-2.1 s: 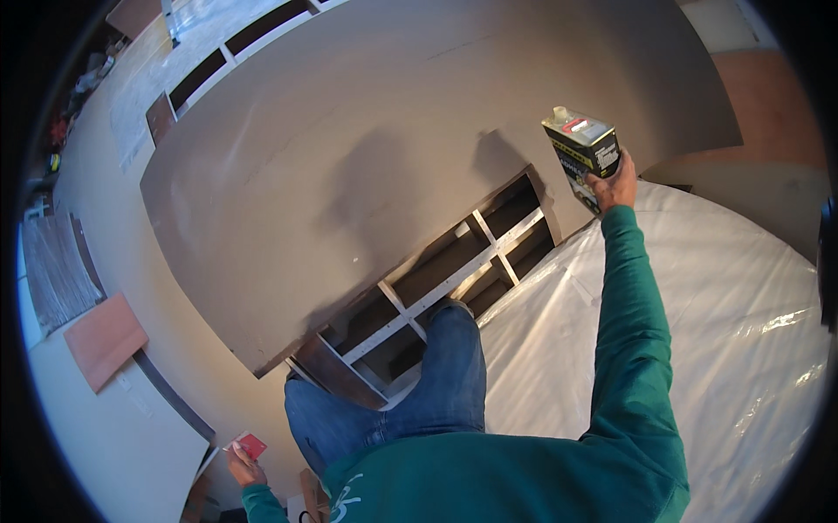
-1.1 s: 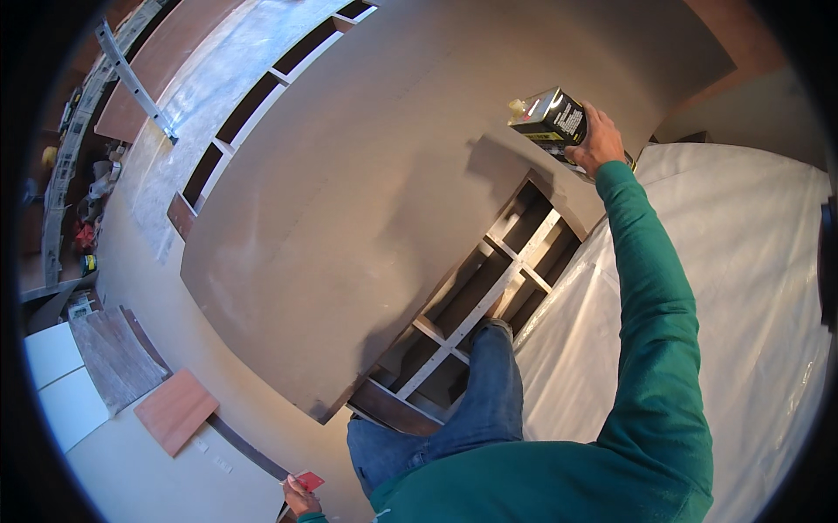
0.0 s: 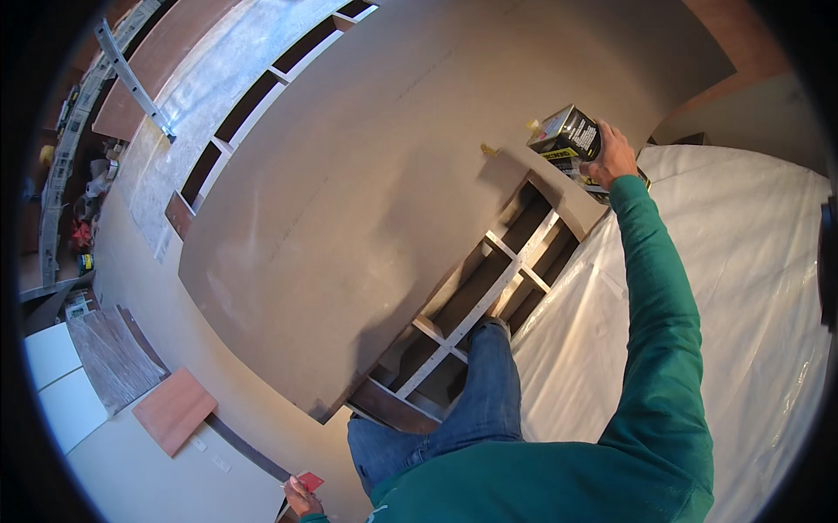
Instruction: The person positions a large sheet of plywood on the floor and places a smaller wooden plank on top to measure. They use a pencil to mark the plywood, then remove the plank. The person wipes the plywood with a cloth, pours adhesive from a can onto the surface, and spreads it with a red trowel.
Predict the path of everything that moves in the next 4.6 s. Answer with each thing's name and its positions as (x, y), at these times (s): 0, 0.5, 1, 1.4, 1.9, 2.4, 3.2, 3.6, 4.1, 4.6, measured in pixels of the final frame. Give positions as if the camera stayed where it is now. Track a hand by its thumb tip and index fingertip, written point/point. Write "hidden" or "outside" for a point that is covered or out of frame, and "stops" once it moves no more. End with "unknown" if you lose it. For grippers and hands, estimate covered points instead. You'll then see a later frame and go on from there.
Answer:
black and yellow adhesive can: (576, 150) (540, 117) (522, 90) (528, 113) (398, 211) (269, 356) (284, 364) stops
red plastic spreader: (308, 482) (305, 484) (305, 485) (289, 477) (232, 431) (261, 399) (308, 307) (413, 278) (528, 246) (510, 143)
small red can cap: hidden hidden hidden hidden (244, 445) (269, 431) (315, 332) (412, 291) (341, 267) (337, 265)
left hand: (291, 478)/(297, 479) (297, 485)/(294, 485) (303, 487)/(299, 486) (291, 481)/(289, 480) (246, 449)/(240, 437) (266, 443)/(263, 416) (318, 338)/(320, 322) (412, 293)/(418, 291) (354, 261)/(344, 262) (344, 256)/(331, 263)
right hand: (587, 164)/(598, 119) (549, 129)/(562, 83) (523, 96)/(539, 52) (537, 116)/(559, 92) (409, 245)/(428, 205) (293, 369)/(286, 339) (342, 347)/(341, 328) (440, 291)/(428, 278) (537, 256)/(536, 248) (521, 153)/(515, 143)

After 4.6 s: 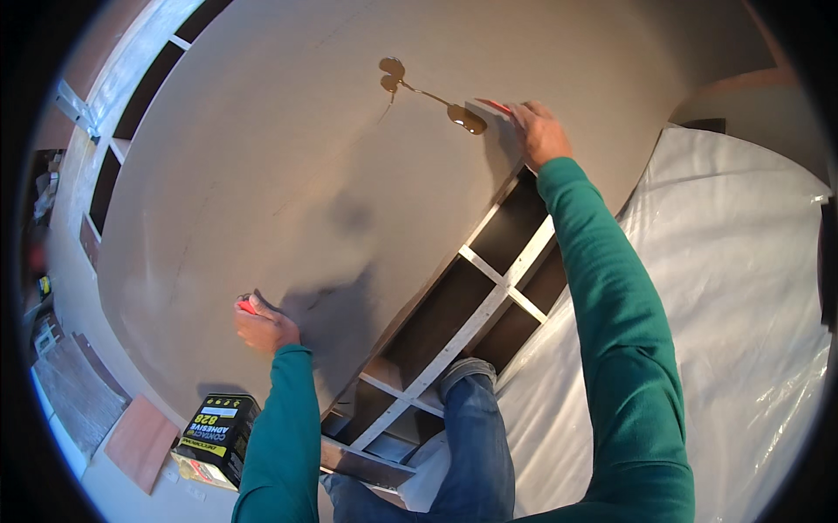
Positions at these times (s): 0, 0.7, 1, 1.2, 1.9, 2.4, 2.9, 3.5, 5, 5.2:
red plastic spreader: (498, 107) (519, 144) (508, 143) (500, 153) (505, 176) (507, 172) (511, 141) (484, 205) (361, 220) (420, 199)
right hand: (516, 124)/(507, 108) (540, 165)/(535, 150) (531, 169)/(522, 148) (522, 179)/(516, 161) (527, 203)/(523, 180) (529, 199)/(526, 184) (525, 160)/(522, 151) (501, 229)/(491, 204) (396, 242)/(386, 208) (443, 216)/(447, 190)

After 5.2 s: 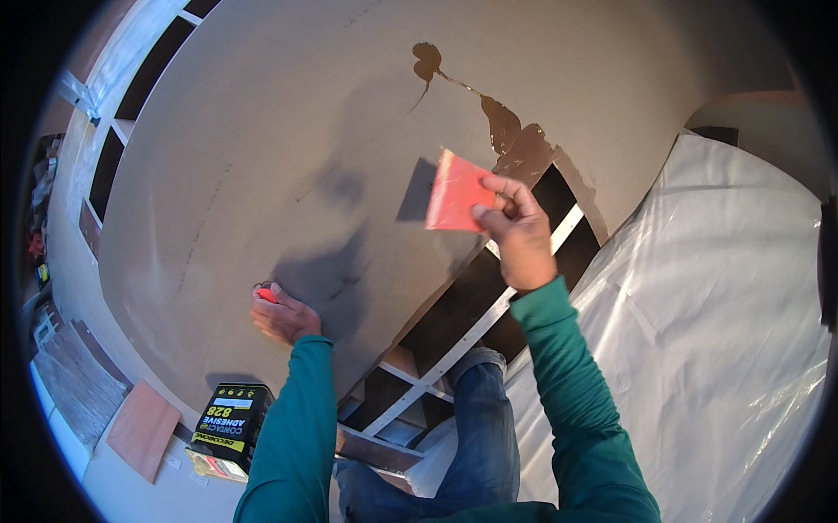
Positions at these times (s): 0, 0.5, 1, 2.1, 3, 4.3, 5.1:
red plastic spreader: (460, 194) (549, 176) (559, 154) (536, 159) (470, 89) (444, 48) (473, 64)
right hand: (483, 213)/(487, 186) (570, 183)/(559, 184) (572, 170)/(572, 152) (536, 168)/(540, 169) (477, 107)/(480, 101) (475, 60)/(458, 49) (494, 70)/(492, 67)

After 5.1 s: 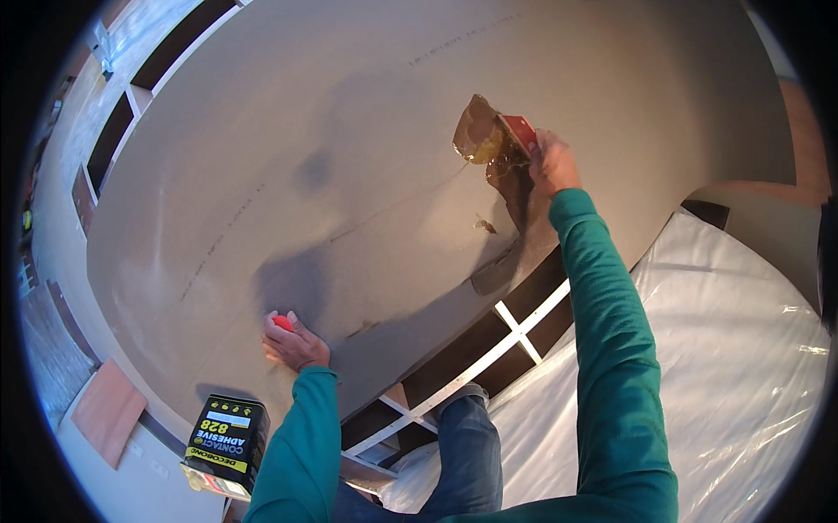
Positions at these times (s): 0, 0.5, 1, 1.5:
red plastic spreader: (520, 133) (535, 144) (525, 154) (565, 191)
right hand: (538, 144)/(537, 141) (551, 157)/(547, 146) (554, 174)/(535, 154) (578, 206)/(576, 199)

